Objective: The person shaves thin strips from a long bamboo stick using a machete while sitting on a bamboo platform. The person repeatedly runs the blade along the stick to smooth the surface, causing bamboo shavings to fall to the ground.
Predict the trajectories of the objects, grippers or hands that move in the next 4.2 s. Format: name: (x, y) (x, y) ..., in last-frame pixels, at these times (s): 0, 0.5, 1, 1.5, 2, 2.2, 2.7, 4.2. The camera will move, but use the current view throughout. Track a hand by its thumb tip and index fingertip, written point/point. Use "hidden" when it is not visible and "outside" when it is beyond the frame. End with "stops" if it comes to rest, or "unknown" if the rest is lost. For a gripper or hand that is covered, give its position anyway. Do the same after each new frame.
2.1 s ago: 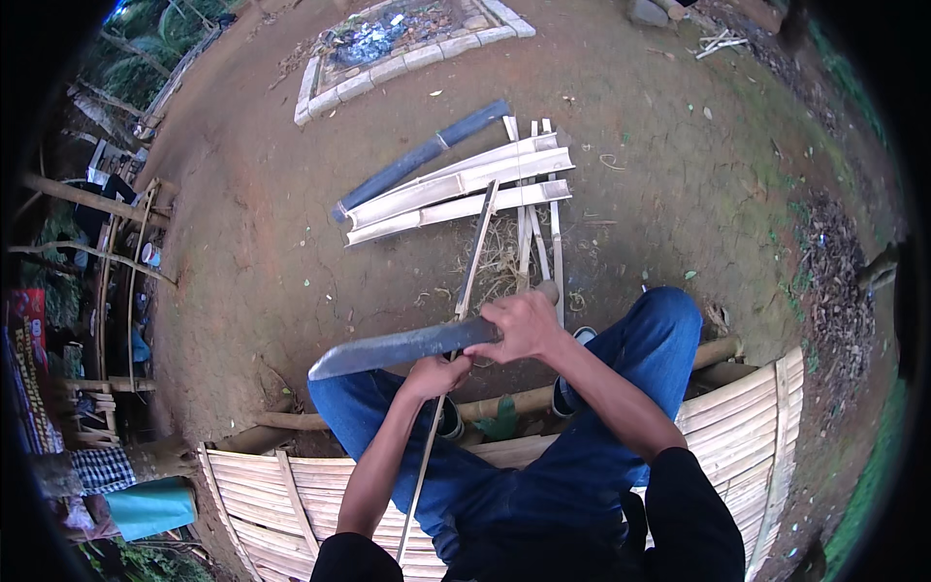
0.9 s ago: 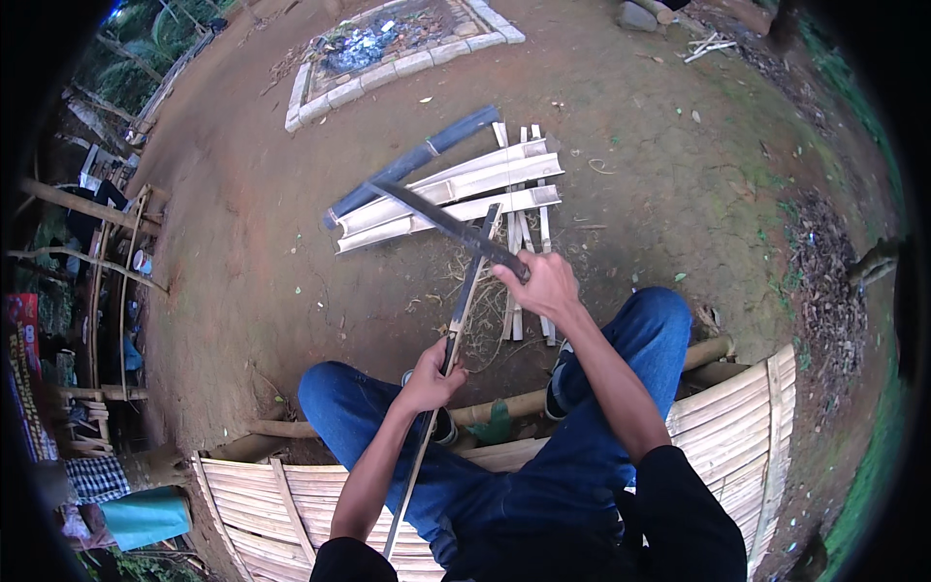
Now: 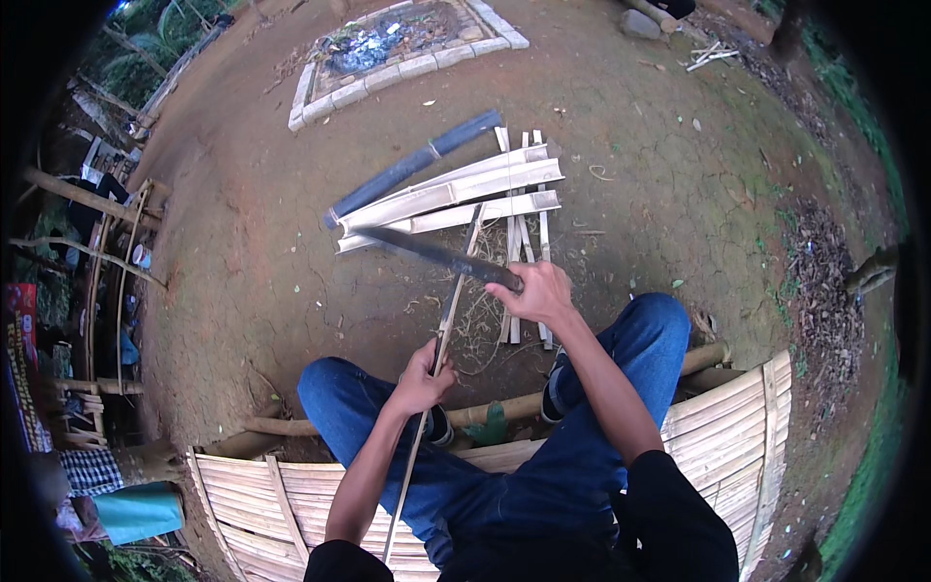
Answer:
machete: (454, 260) (470, 236) (482, 235) (460, 306) (486, 221) (528, 213) (442, 317) (465, 283)
long dark-skinned bamboo strip: (438, 361) (439, 357) (441, 365) (449, 366) (460, 363) (451, 351) stops
left hand: (459, 371)/(445, 360) (454, 372)/(443, 363) (455, 379)/(449, 371) (460, 383)/(452, 377) (476, 380)/(465, 373) (462, 356)/(458, 368) (443, 340)/(445, 371) (454, 344)/(451, 367)
right hand: (485, 297)/(511, 287) (497, 280)/(524, 282) (503, 281)/(526, 281) (495, 304)/(524, 288) (519, 260)/(534, 269) (537, 242)/(541, 267) (485, 328)/(509, 307) (497, 310)/(524, 299)

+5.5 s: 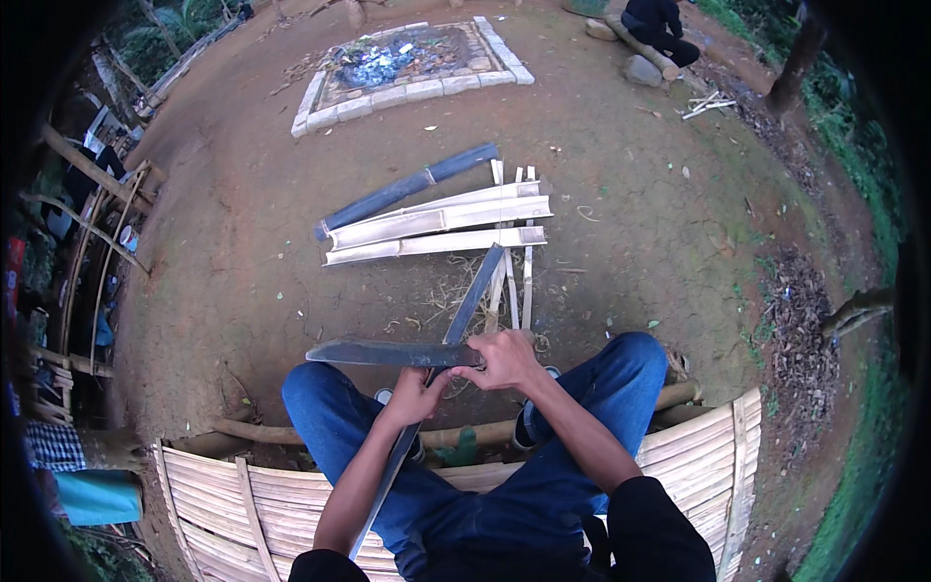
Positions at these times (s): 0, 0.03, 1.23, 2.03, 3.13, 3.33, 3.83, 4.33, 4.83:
machete: (425, 355) (425, 355) (469, 335) (506, 219) (450, 280) (432, 339) (438, 339) (500, 244) (422, 355)
long dark-skinned bamboo strip: (429, 380) (428, 380) (431, 382) (397, 383) (424, 395) (430, 393) (429, 392) (418, 391) (425, 397)
left hand: (452, 372)/(448, 376) (451, 371)/(444, 376) (443, 375)/(433, 374) (392, 316)/(436, 352) (445, 363)/(442, 365) (448, 366)/(444, 367) (450, 365)/(455, 372) (438, 357)/(445, 368) (448, 365)/(449, 369)
right hand: (456, 368)/(478, 349) (455, 368)/(478, 349) (470, 344)/(501, 345) (515, 277)/(520, 303) (477, 325)/(499, 325) (474, 341)/(495, 332) (464, 352)/(494, 344) (512, 303)/(516, 313) (464, 369)/(488, 357)

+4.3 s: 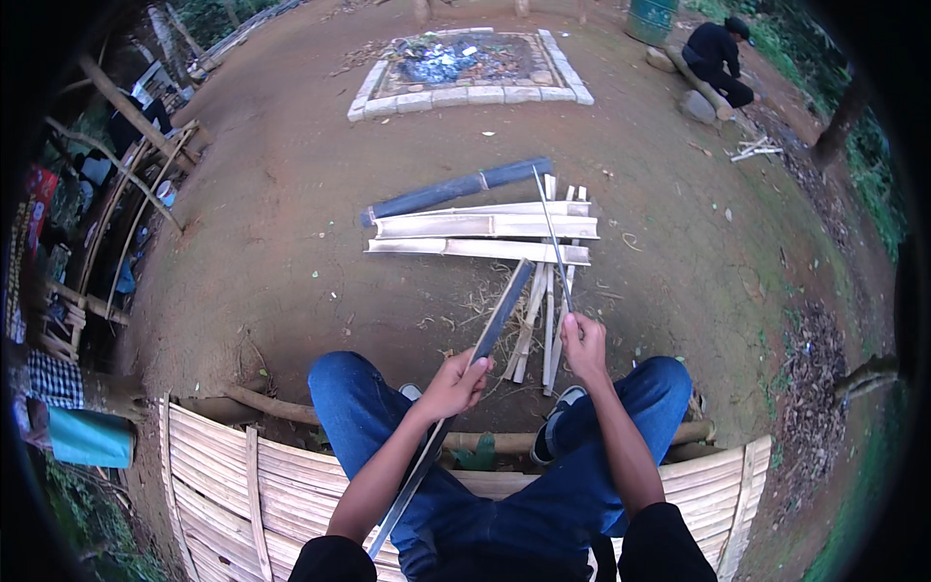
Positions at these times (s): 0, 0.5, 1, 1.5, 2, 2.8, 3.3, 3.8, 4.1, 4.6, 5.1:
machete: (559, 259) (467, 355) (476, 354) (518, 292) (497, 310) (483, 311) (481, 328) (479, 332) (463, 359) (464, 369) (491, 321)
long dark-skinned bamboo strip: (460, 390) (462, 397) (469, 400) (471, 403) (468, 410) (451, 406) (463, 392) (462, 403) (461, 391) (455, 391) (448, 390)
left hand: (486, 359)/(490, 371) (491, 369)/(490, 372) (498, 370)/(493, 376) (500, 379)/(496, 375) (504, 391)/(495, 381) (463, 404)/(459, 419) (483, 381)/(476, 395) (487, 385)/(479, 390) (479, 379)/(475, 378) (476, 376)/(470, 375) (470, 373)/(462, 376)
right hand: (562, 317)/(563, 329) (507, 375)/(531, 367) (514, 372)/(536, 364) (538, 333)/(548, 343) (525, 345)/(539, 350) (514, 347)/(530, 351) (511, 359)/(531, 360) (509, 363)/(529, 364) (496, 380)/(519, 377) (493, 386)/(521, 380) (513, 350)/(534, 355)

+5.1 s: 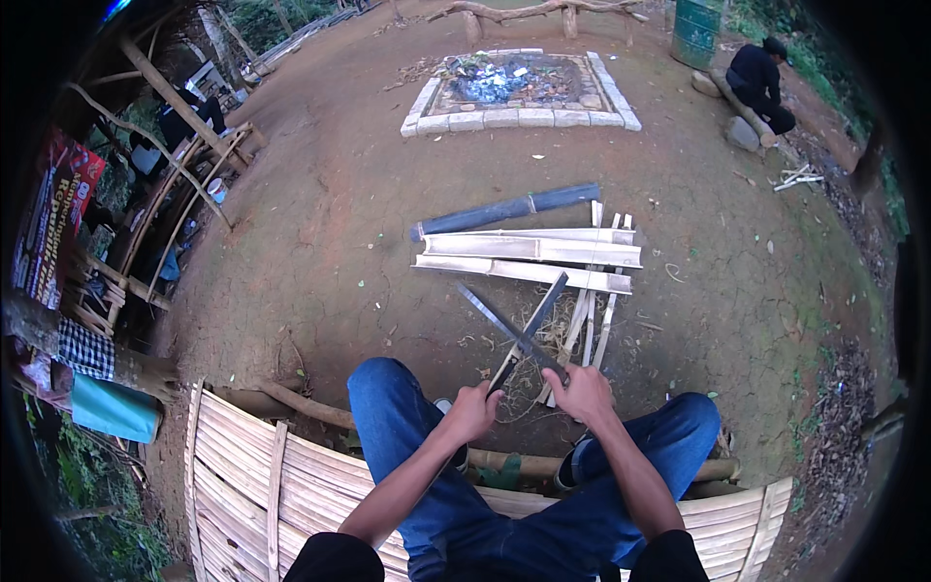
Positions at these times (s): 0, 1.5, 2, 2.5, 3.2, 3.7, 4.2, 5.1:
machete: (527, 343) (492, 382) (504, 361) (531, 350) (487, 377) stops
right hand: (545, 373)/(566, 380) (517, 395)/(543, 395) (526, 385)/(548, 390) (554, 391)/(569, 378) (512, 417)/(540, 411) (515, 406)/(536, 398) (527, 397)/(550, 393) (522, 407)/(546, 399)

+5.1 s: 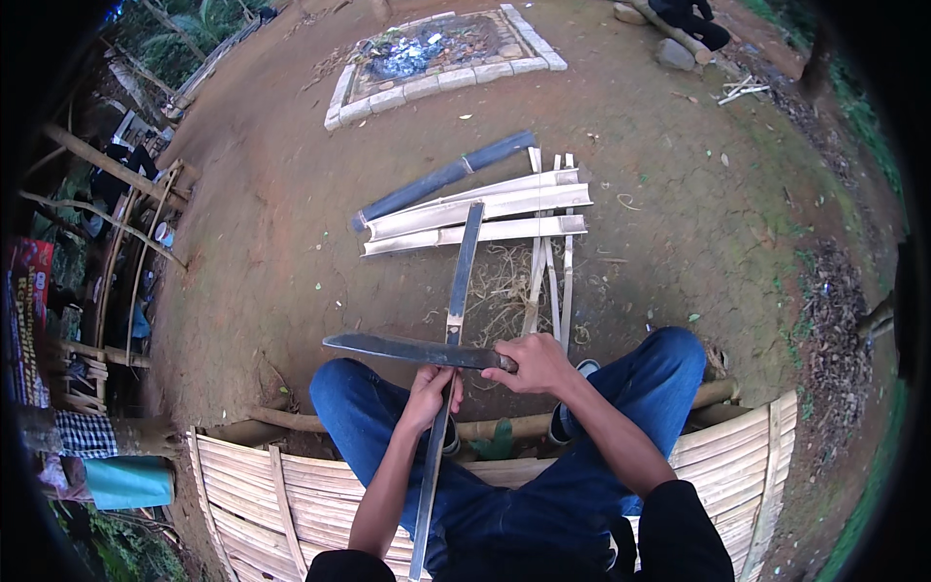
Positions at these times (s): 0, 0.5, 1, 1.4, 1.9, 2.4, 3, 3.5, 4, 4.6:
machete: (442, 355) (444, 342) (438, 362) (444, 363) (457, 335) (450, 339) (459, 328) (461, 338) (460, 320) (453, 347)
long dark-skinned bamboo strip: (448, 374) (451, 384) (453, 383) (458, 393) (455, 394) (451, 387) stops
left hand: (450, 363)/(461, 374) (450, 364)/(464, 376) (458, 371)/(466, 383) (473, 384)/(468, 389) (472, 381)/(464, 386) (468, 379)/(463, 388) (468, 379)/(465, 384) (466, 378)/(460, 384) (465, 380)/(460, 386) (471, 385)/(466, 391)
right hand: (486, 377)/(510, 363) (482, 373)/(508, 361) (485, 375)/(512, 360) (490, 372)/(511, 357) (496, 360)/(517, 348) (495, 364)/(517, 353) (499, 349)/(523, 340) (497, 360)/(520, 347) (497, 351)/(518, 342) (496, 361)/(519, 349)

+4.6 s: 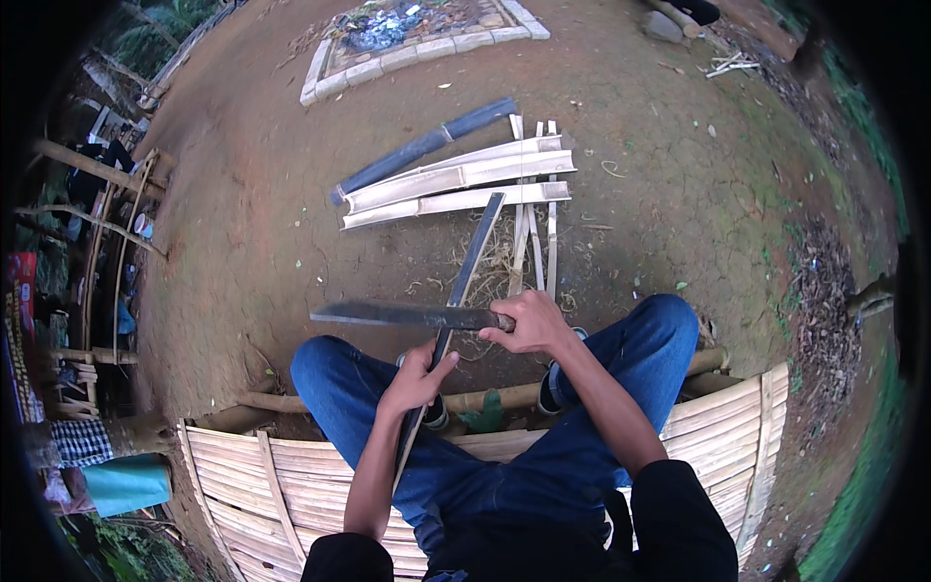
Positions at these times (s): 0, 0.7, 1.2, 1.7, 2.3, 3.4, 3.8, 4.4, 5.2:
machete: (436, 317) (453, 281) (447, 302) (434, 302) (447, 272) (483, 234) (476, 249) (485, 227) (447, 326)
long dark-skinned bamboo strip: (438, 356) (439, 363) (431, 366) (440, 367) (442, 359) (452, 355) (455, 349) (455, 345) (452, 354)
left hand: (457, 357)/(452, 363) (459, 362)/(446, 358) (454, 345)/(435, 351) (461, 344)/(452, 359) (463, 330)/(455, 350) (464, 345)/(456, 360) stops
right hand: (482, 330)/(505, 318) (488, 311)/(513, 308) (480, 319)/(502, 308) (485, 317)/(509, 311) (490, 306)/(507, 302) (510, 281)/(527, 284) (503, 293)/(522, 289) (510, 278)/(526, 283) (495, 332)/(520, 318)

